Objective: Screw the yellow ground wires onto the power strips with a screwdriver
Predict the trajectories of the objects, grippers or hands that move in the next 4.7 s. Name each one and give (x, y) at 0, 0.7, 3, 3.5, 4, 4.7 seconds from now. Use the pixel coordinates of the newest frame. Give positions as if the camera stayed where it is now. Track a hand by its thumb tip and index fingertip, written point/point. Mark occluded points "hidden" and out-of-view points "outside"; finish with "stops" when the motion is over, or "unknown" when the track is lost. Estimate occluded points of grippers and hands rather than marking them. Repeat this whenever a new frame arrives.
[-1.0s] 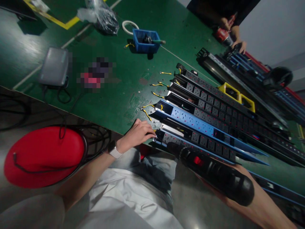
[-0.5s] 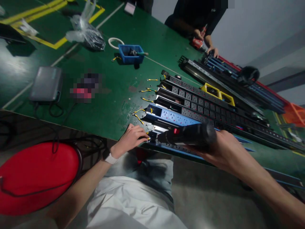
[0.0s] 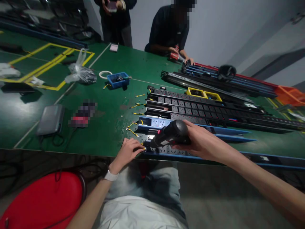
black cordless screwdriver: (173, 134) (168, 139) (172, 137) (179, 128) (169, 139) (165, 142)
right hand: (174, 145)/(175, 135) (177, 146)/(174, 133) (172, 133)/(172, 130) (186, 126)/(175, 124) (176, 132)/(169, 132) (171, 139)/(169, 137)

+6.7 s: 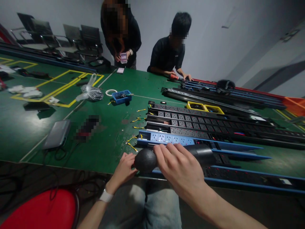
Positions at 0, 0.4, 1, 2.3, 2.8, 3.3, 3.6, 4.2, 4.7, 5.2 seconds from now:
black cordless screwdriver: (156, 158) (158, 156) (159, 151) (159, 154) (159, 150) (158, 150) (159, 151) (160, 150) stops
right hand: (162, 153)/(158, 152) (163, 152)/(159, 151) (164, 148)/(161, 145) (164, 152)/(162, 148) (166, 151)/(163, 149) (167, 148)/(161, 142) (172, 150)/(161, 141) (174, 151)/(163, 140) stops

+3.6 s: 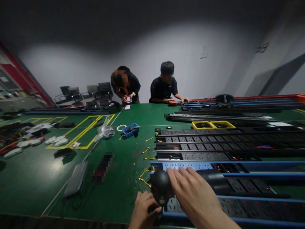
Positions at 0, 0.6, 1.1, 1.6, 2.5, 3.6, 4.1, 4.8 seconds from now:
black cordless screwdriver: (169, 183) (170, 181) (169, 180) (171, 181) (169, 182) (169, 175) (171, 177) (173, 176)
left hand: (162, 207)/(161, 203) (163, 207)/(161, 204) (164, 206)/(162, 203) (163, 207)/(160, 208) (162, 207)/(160, 205) (159, 205)/(159, 205) (156, 209)/(161, 206) (157, 209)/(161, 206)
right hand: (182, 180)/(169, 171) (184, 181)/(170, 170) (184, 180)/(169, 169) (185, 181)/(171, 169) (182, 181)/(170, 171) (178, 172)/(171, 168) (179, 172)/(173, 168) (180, 174)/(174, 168)

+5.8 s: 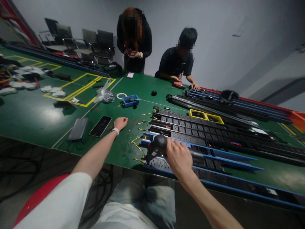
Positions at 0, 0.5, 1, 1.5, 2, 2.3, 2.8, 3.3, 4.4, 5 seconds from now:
black cordless screwdriver: (162, 146) (160, 145) (162, 144) (161, 144) (160, 145) (159, 145) (158, 151) (156, 151) (157, 149) (157, 148)
right hand: (169, 147)/(168, 144) (166, 145)/(165, 144) (167, 148)/(166, 142) (167, 146)/(166, 142) (166, 147)/(165, 141) (165, 147)/(164, 141) (162, 149)/(161, 147) (160, 149)/(159, 149) (162, 149)/(160, 145) (162, 148)/(161, 144)

